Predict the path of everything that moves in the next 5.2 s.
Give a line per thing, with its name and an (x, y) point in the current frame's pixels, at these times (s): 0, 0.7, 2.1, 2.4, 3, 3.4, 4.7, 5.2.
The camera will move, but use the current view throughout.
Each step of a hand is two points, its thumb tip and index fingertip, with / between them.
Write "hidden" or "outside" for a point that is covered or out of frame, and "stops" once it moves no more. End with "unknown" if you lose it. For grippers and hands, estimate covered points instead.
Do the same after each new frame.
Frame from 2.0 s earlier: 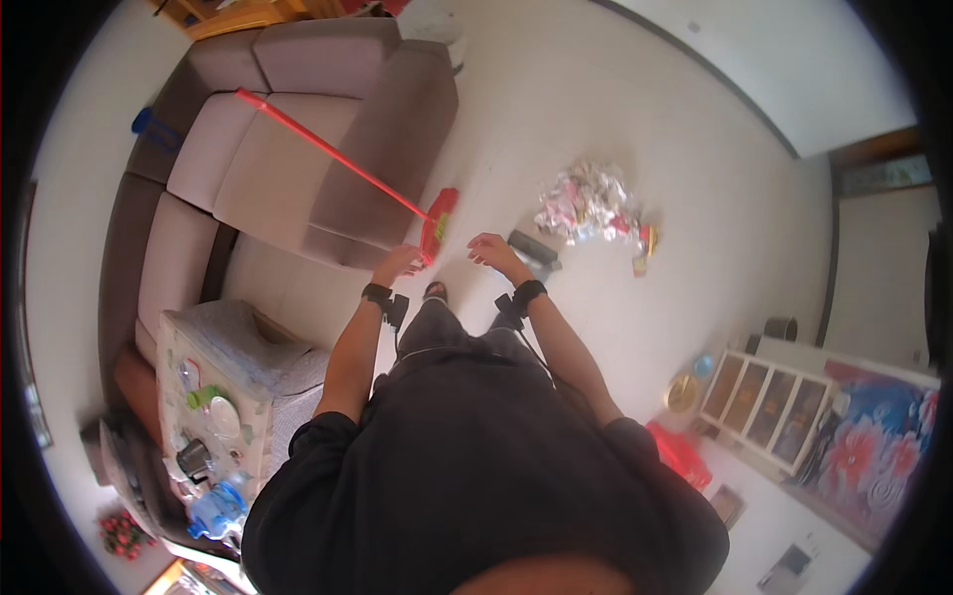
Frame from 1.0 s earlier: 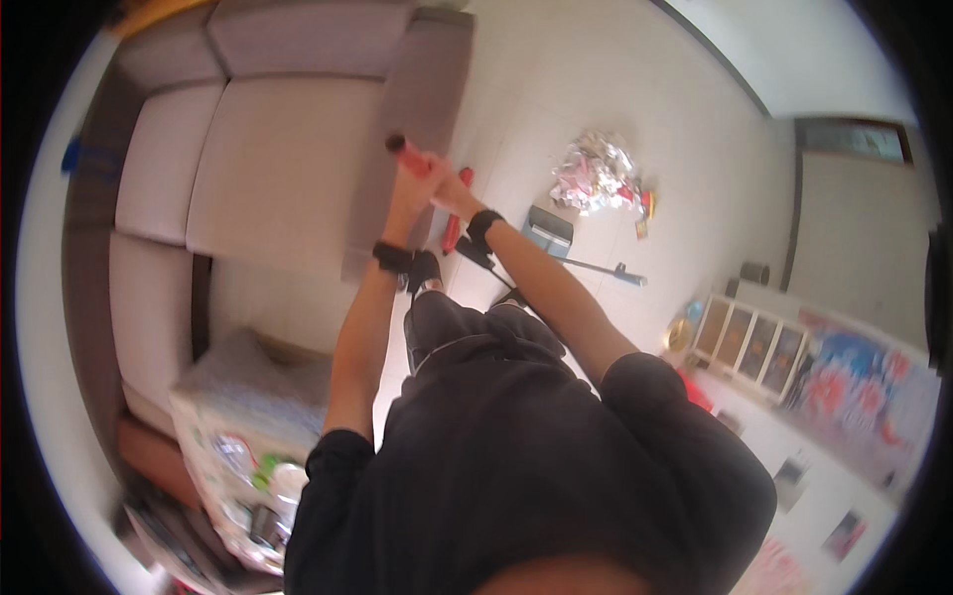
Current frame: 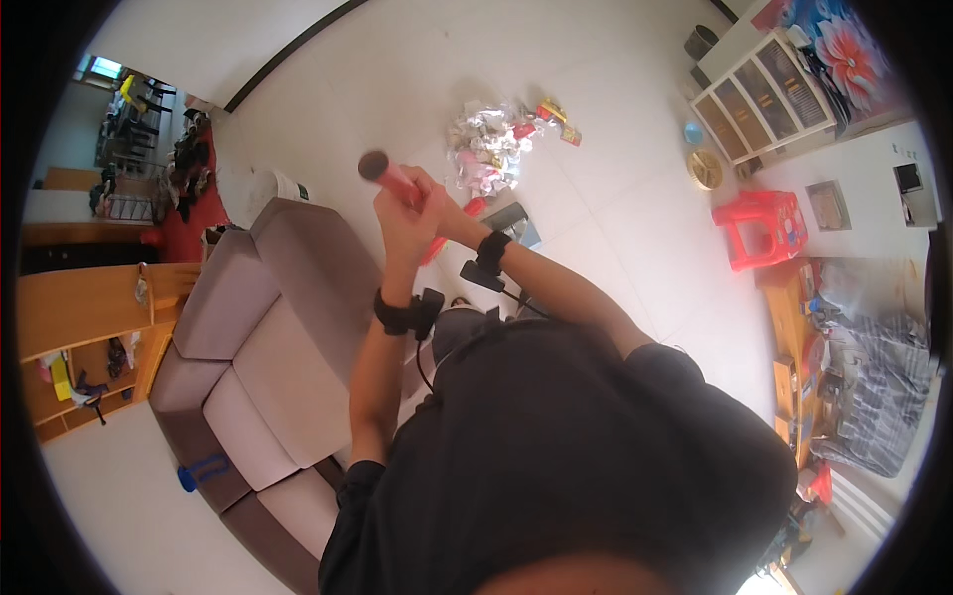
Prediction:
red broom: (421, 204) (446, 190) (446, 193) (445, 195) (448, 157) (467, 171) (486, 137) (493, 170)
bunch of crumpled paper scraps: hidden hidden (455, 157) (463, 155) (445, 177) hidden (453, 164) (457, 178)
left hand: (446, 181)/(432, 192) (434, 170)/(426, 183) (443, 161)/(435, 165) (446, 162)/(438, 168) (421, 108)/(413, 121) (460, 151)/(451, 155) (475, 95)/(467, 104) (499, 159)/(490, 161)
right hand: (398, 206)/(389, 186) (420, 187)/(429, 188) (420, 181)/(411, 182) (416, 187)/(409, 179) (412, 150)/(403, 137) (443, 170)/(433, 163) unknown

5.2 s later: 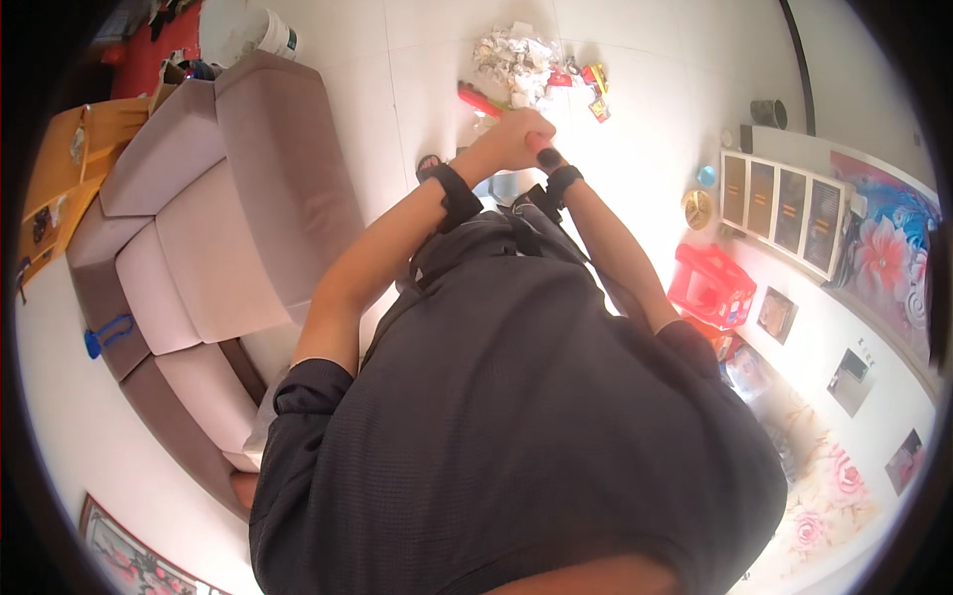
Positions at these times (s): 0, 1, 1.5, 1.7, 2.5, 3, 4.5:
red broom: (518, 126) (506, 108) (497, 124) (500, 126) (512, 116) (496, 127) (478, 110)
bunch of crumpled paper scraps: (505, 168) (496, 196) (502, 199) (505, 200) (515, 205) (502, 180) (487, 194)
left hand: (551, 155)/(538, 147) (543, 98)/(527, 96) (536, 141)/(520, 136) (532, 136)/(518, 133) (553, 114)/(536, 111) (533, 124)/(516, 127) (530, 123)/(507, 127)

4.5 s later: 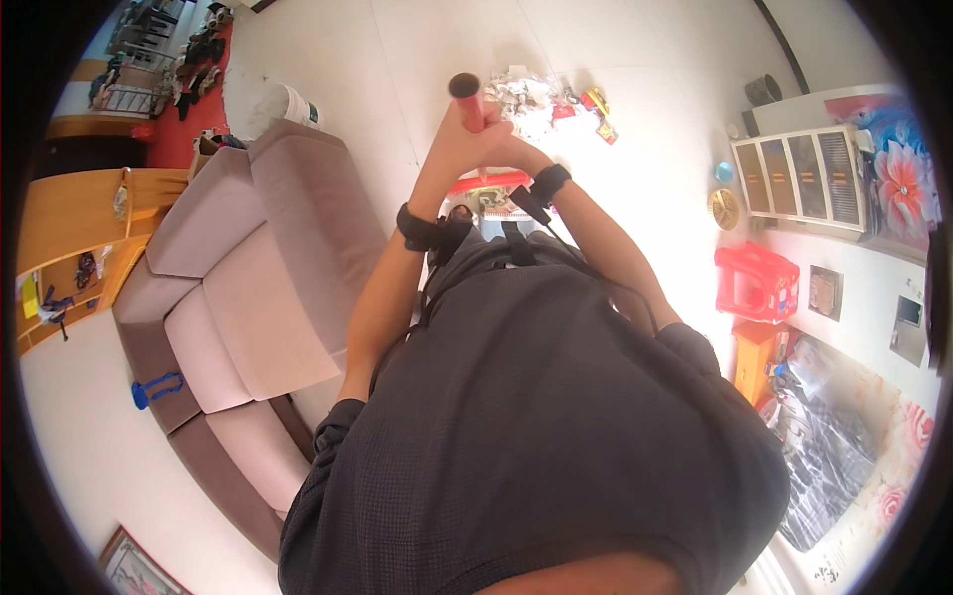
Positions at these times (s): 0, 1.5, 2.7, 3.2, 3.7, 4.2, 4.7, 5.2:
red broom: (476, 137) (315, 406) (299, 361) stops
blue-gray long-handled dustpan: (497, 220) (497, 220) (497, 220) (498, 216) (473, 231) (408, 193) (392, 137) (374, 152)
bunch of crumpled paper scraps: (490, 202) hidden (498, 211) (507, 204) (459, 240) (386, 188) (371, 84) (327, 122)
left hand: (508, 125)/(489, 133) (334, 340)/(333, 338) (513, 265)/(501, 238) (496, 260)/(499, 231) (457, 215)/(448, 193) (393, 153)/(388, 156) (360, 93)/(355, 100) (338, 115)/(331, 122)
right hand: (465, 153)/(453, 144) (373, 334)/(343, 320) (522, 260)/(517, 221) (499, 240)/(497, 222) (422, 211)/(420, 195) (312, 118)/(308, 98) (273, 39)/(266, 25) (252, 88)/(239, 79)

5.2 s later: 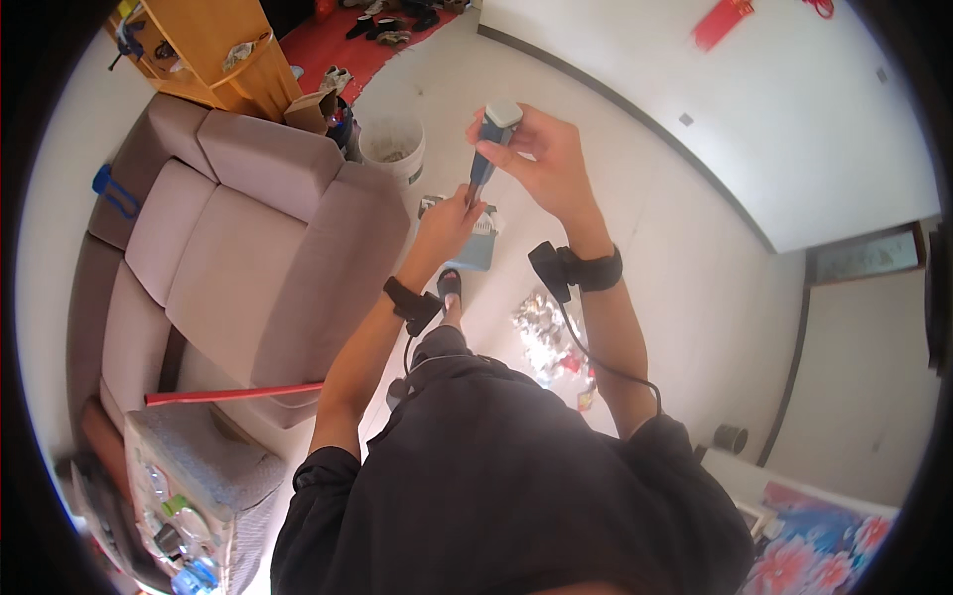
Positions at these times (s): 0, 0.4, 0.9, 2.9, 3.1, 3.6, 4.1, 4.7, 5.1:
blue-gray long-handled dustpan: (465, 238) (456, 166) (460, 127) (450, 109) (449, 115) (455, 131) (426, 158) (449, 174) (462, 173)
bunch of crumpled paper scraps: (484, 219) (488, 99) (503, 35) outside outside (441, 12) hidden hidden hidden
left hand: (483, 201)/(471, 197) (479, 119)/(468, 119) (462, 70)/(453, 76) (415, 63)/(417, 76) (415, 73)/(416, 87) (421, 80)/(420, 94) (436, 66)/(429, 83) (459, 80)/(457, 97) (465, 79)/(464, 94)
right hand: (484, 144)/(481, 118) (496, 28)/(490, 14) outside outside outside outside outside (442, 16)/(441, 23) (448, 17)/(446, 24)

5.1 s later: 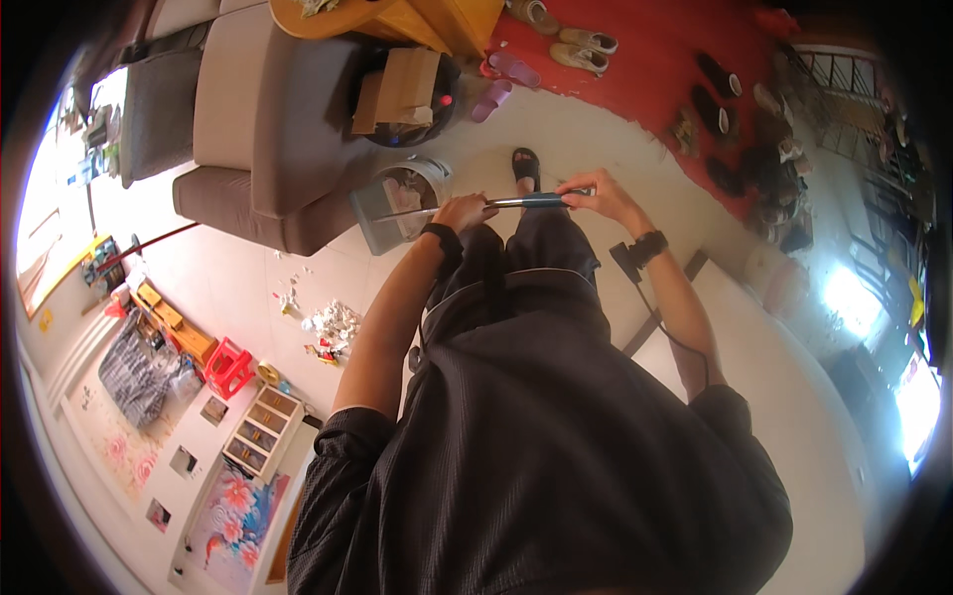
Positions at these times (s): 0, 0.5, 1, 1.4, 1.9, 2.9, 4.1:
blue-gray long-handled dustpan: (389, 216) (385, 214) (377, 223) (367, 259) (424, 375) (316, 328) (293, 293)
left hand: (497, 210)/(484, 205) (495, 210)/(482, 206) (480, 186)/(464, 187) (421, 203)/(411, 207) (393, 351)/(396, 345) (322, 345)/(317, 336) (295, 288)/(300, 282)
right hand: (568, 196)/(560, 192) (568, 198)/(559, 192) (548, 161)/(537, 155) (423, 188)/(420, 178) (316, 452)/(326, 443) (308, 383)/(311, 373) (289, 303)/(289, 305)

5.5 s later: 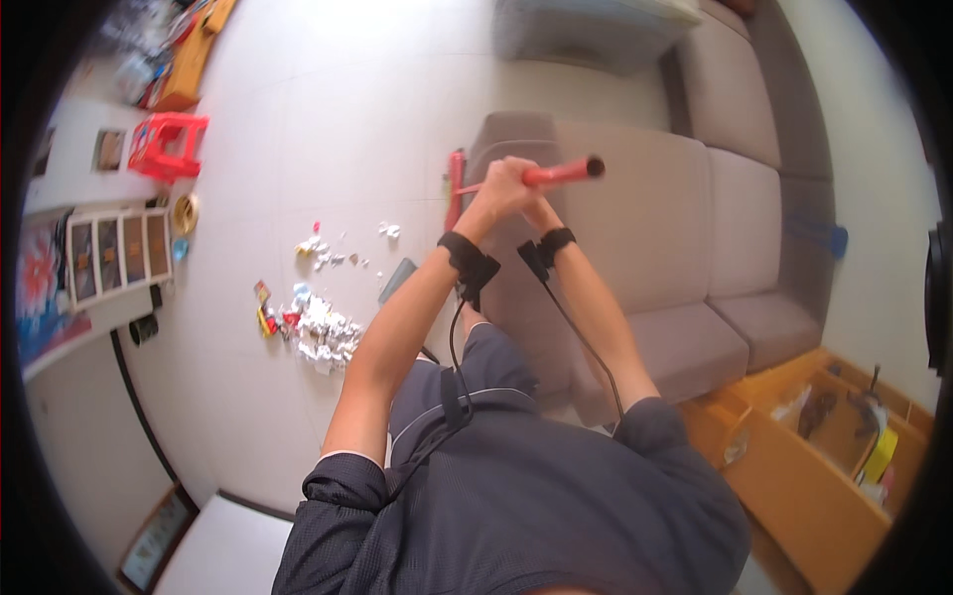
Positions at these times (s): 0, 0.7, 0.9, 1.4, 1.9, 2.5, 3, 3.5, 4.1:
red broom: (503, 181) (327, 304) (327, 293) (359, 296) (367, 334) (396, 242) (351, 292) (327, 341) (347, 350)
left hand: (548, 181)/(536, 179) (332, 356)/(329, 368) (339, 327)/(339, 343) (376, 338)/(369, 340) (392, 378)/(378, 384) (374, 292)/(364, 308) (318, 345)/(314, 358) (300, 405)/(297, 417) (351, 417)/(360, 430)
right hand: (489, 185)/(484, 162) (322, 316)/(323, 307) (329, 306)/(328, 302) (360, 312)/(361, 308) (356, 356)/(361, 348) (377, 250)/(392, 248) (339, 309)/(350, 303) (328, 353)/(330, 344) (369, 373)/(366, 368)

